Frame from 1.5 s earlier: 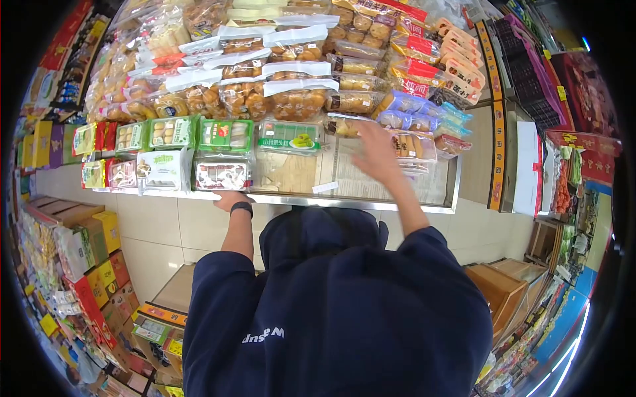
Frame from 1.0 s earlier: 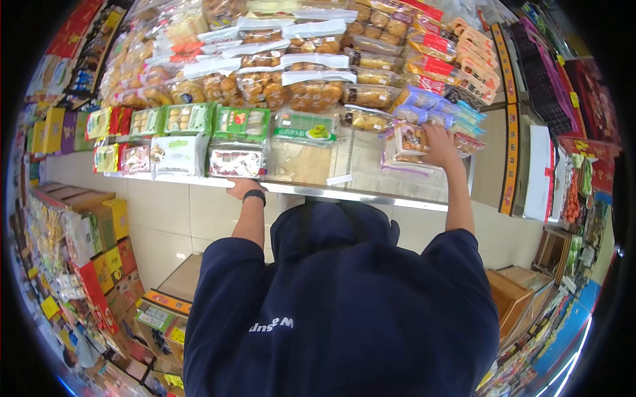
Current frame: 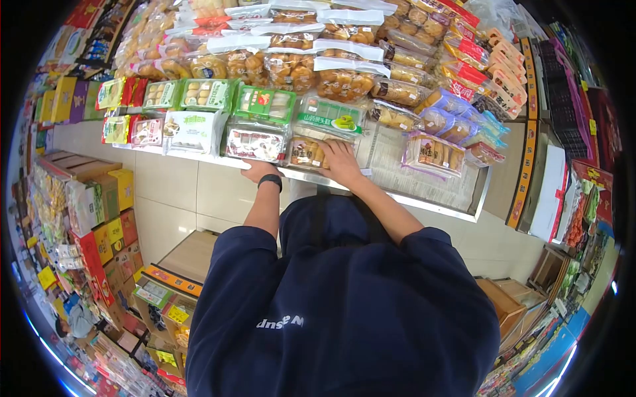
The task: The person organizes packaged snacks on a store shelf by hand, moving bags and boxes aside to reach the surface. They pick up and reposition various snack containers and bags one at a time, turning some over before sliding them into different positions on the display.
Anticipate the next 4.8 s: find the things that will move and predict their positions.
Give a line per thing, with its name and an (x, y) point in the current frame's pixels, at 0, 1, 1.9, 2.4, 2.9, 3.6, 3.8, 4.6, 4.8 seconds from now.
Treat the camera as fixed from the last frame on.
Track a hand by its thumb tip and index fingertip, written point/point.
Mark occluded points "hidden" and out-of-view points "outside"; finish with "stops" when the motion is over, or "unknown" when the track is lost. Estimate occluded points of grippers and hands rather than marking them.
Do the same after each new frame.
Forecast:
clear pastry box with pale rim: (434, 155) (434, 155) (433, 153) (371, 161) (319, 153) (321, 155) (325, 157) (325, 157) hidden
clear pastry box with pale rim: hidden hidden hidden (435, 157) (435, 157) (435, 157) (435, 157) (400, 173) (325, 159)
right hand: (322, 170)/(320, 142) (340, 116)/(344, 115) (436, 170)/(445, 139) (373, 181)/(377, 147) (316, 170)/(319, 139) (325, 171)/(332, 144) (397, 169)/(403, 151) (397, 195)/(404, 159) (331, 179)/(335, 142)

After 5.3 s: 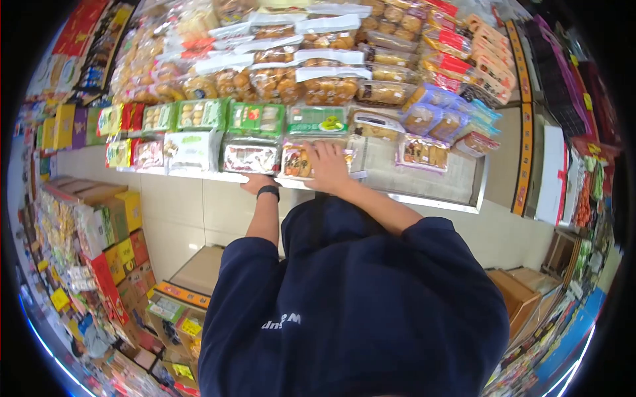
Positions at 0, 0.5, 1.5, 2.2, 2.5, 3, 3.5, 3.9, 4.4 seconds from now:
clear pastry box with pale rim: (423, 153) (423, 153) (377, 172) (365, 161) (312, 159) (315, 159) (315, 148) stops
left hand: (239, 171)/(244, 177) (240, 171)/(246, 176) (240, 171)/(245, 177) (240, 172)/(245, 179) (241, 171)/(245, 176) (239, 170)/(245, 174) (255, 193)/(257, 194) (382, 172)/(372, 168) (388, 154)/(384, 152)
right hand: (308, 182)/(306, 143) (396, 171)/(402, 149) (378, 187)/(380, 158) (367, 184)/(375, 148) (316, 180)/(313, 142) (324, 188)/(324, 144) (418, 202)/(426, 175) (462, 194)/(466, 188) (463, 197)/(462, 196)

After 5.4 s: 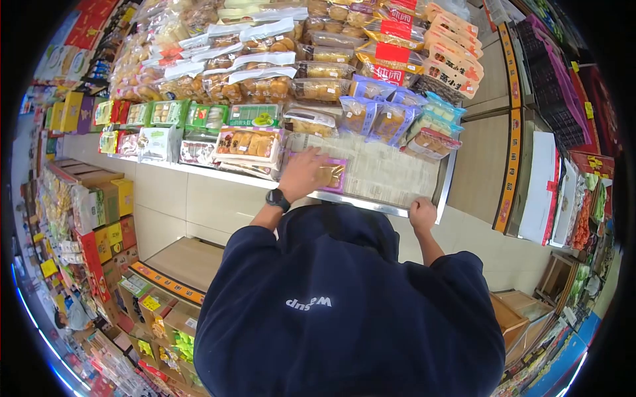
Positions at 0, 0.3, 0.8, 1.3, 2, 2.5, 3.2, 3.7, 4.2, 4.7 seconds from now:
clear pastry box with pale rim: (250, 153) (250, 153) (250, 153) (250, 153) (248, 149) (251, 148) (317, 170) stops
clear pastry box with pale rim: (247, 144) (249, 143) (258, 152) (317, 171) (316, 172) (316, 172) hidden hidden hidden hidden
left hand: (321, 178)/(325, 158) (243, 159)/(255, 132) (253, 166)/(263, 139) (314, 180)/(327, 153) (291, 158)/(276, 146) (271, 161)/(267, 164) (338, 193)/(338, 170) (306, 190)/(311, 155) (311, 146)/(311, 122) (319, 112)/(320, 103)

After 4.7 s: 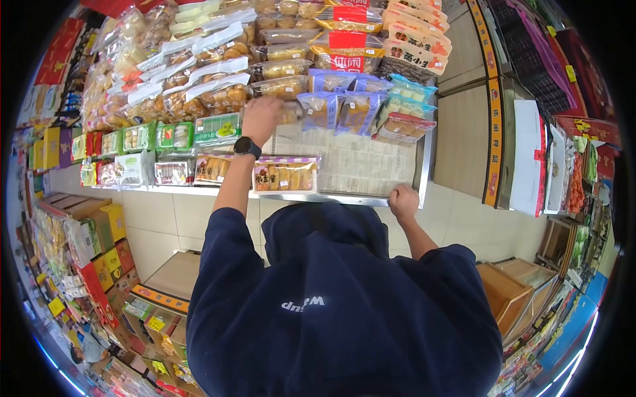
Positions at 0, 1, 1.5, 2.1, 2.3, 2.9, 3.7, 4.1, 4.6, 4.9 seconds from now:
purple-edged snack bag: (318, 110) (318, 110) (318, 110) (318, 110) (318, 110) (318, 110) (325, 118) (307, 126) (296, 140) (386, 151)
left hand: (279, 114)/(280, 104) (282, 145)/(284, 116) (275, 121)/(280, 105) (297, 120)/(248, 116) (295, 110)/(248, 107) (300, 120)/(254, 109) (325, 130)/(304, 100) (300, 135)/(295, 116) (291, 144)/(287, 126) (383, 152)/(381, 135)

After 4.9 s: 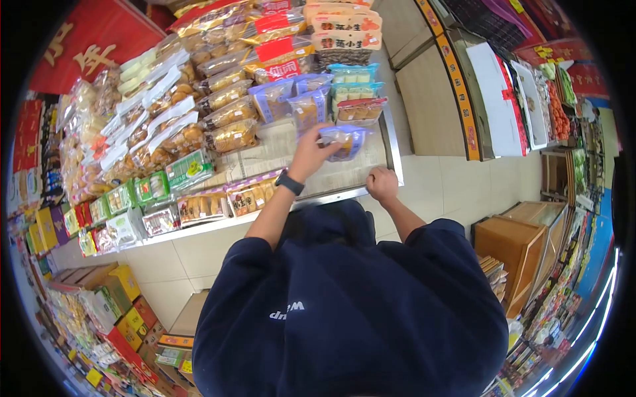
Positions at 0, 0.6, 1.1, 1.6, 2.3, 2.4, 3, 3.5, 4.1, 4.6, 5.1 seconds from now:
purple-edged snack bag: (343, 142) (378, 123) stops
purple-edged snack bag: (310, 110) (310, 110) (308, 114) (352, 154) (383, 143) stops
purple-edged snack bag: (272, 100) (272, 100) (272, 100) (272, 100) (272, 100) (272, 100) (283, 113) (382, 168) (394, 166) (389, 168) (385, 166)
left hand: (340, 144)/(333, 127) (362, 135)/(351, 119) (317, 120)/(301, 111) (353, 164)/(345, 150) (343, 145)/(332, 128) (315, 125)/(302, 108) (279, 121)/(274, 105) (380, 179)/(381, 158) (391, 176)/(394, 154) (383, 178)/(384, 160) (325, 99)/(319, 78)
right hand: (371, 175)/(372, 178) (371, 176)/(373, 177) (370, 176)/(373, 178) (369, 177)/(373, 178) (368, 178)/(372, 167) (369, 177)/(373, 168) (370, 177)/(374, 177) (398, 195)/(400, 192) (378, 186)/(381, 182) (383, 189)/(387, 186) (379, 193)/(380, 185)

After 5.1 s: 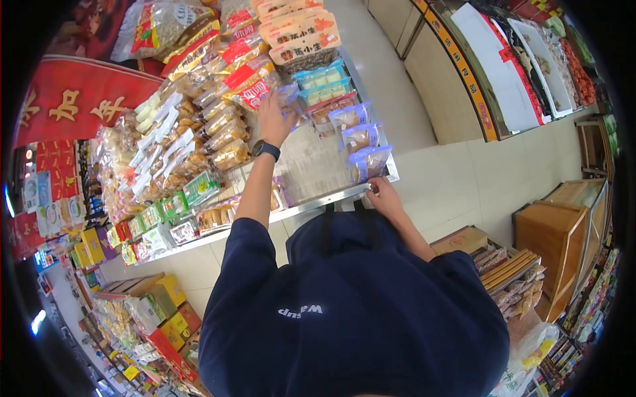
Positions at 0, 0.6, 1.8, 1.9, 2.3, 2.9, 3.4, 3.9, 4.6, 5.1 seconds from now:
purple-edged snack bag: (370, 164) (370, 164) (370, 164) (370, 164) (370, 164) (370, 164) (370, 164) (360, 173) (253, 133) (261, 127)
purple-edged snack bag: (287, 102) (277, 133) (241, 175) stops
left hand: (292, 109)/(279, 92) (284, 139)/(263, 125) (237, 178)/(211, 173) (246, 174)/(217, 172) (256, 168)/(222, 175) (254, 169)/(221, 181) (230, 211)/(219, 221) (227, 227)/(240, 219) (226, 231)/(243, 228) (224, 229)/(243, 228)
right hand: (369, 191)/(370, 182) (372, 186)/(372, 180) (373, 185)/(371, 181) (374, 185)/(371, 182) (374, 181)/(371, 181) (374, 182)/(371, 180) (384, 176)/(395, 156) (358, 187)/(365, 164) (270, 137)/(265, 120) (276, 128)/(262, 113)

